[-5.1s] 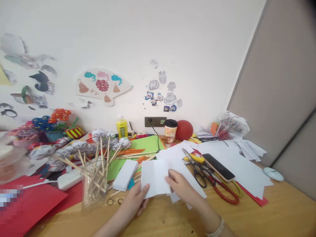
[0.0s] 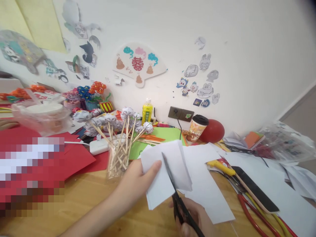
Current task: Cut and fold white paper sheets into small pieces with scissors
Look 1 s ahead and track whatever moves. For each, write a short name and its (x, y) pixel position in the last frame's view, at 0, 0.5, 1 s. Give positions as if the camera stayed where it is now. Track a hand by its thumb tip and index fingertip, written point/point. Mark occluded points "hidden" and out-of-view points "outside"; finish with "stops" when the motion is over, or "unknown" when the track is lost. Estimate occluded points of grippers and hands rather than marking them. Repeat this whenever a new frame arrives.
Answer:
black-handled scissors: (177, 196) (180, 200) (181, 201)
right hand: (183, 231)/(169, 210) (182, 234)/(171, 214) (184, 233)/(168, 220)

